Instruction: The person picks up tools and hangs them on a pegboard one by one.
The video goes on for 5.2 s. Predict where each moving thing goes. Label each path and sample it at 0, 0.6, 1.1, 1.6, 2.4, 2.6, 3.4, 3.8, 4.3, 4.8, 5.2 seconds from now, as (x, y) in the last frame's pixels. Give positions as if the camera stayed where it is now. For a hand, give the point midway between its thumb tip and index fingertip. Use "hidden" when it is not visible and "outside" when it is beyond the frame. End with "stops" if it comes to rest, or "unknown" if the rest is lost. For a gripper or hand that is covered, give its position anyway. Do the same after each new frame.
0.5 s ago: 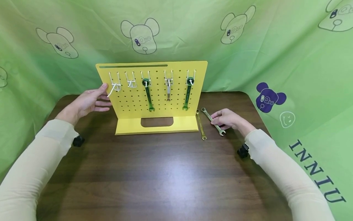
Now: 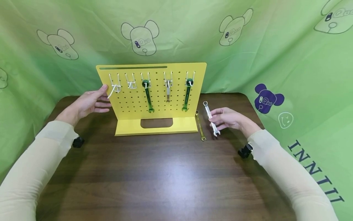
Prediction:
silver combination wrench: (211, 119) (193, 124) (159, 128) (137, 114) (133, 109) (134, 109) (135, 105) (134, 104) (134, 101) stops
right hand: (218, 119) (199, 123) (166, 128) (144, 114) (141, 107) (141, 107) (143, 105) (142, 103) stops

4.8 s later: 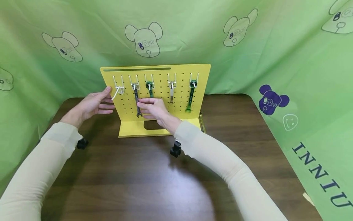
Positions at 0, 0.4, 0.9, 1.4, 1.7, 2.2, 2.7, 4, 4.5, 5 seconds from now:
gold combination wrench: (203, 125) (203, 125) (203, 125) (203, 125) (203, 125) (202, 128) (206, 127) (205, 130) (196, 133) (170, 134)
right hand: (146, 103) (147, 103) (148, 108) (198, 115) (212, 119) (211, 121) (213, 122) (214, 122) (207, 124) (182, 124)

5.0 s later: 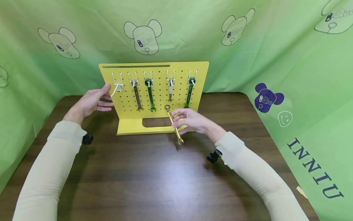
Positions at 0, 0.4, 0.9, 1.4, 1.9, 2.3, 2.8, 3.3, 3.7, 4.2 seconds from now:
gold combination wrench: (174, 125) (154, 119) (131, 117) (125, 115) (125, 114) (123, 112) (122, 106) (124, 103) (123, 100) (123, 100)
right hand: (181, 121) (160, 116) (136, 114) (129, 112) (131, 112) (130, 111) (129, 102) (132, 103) stops

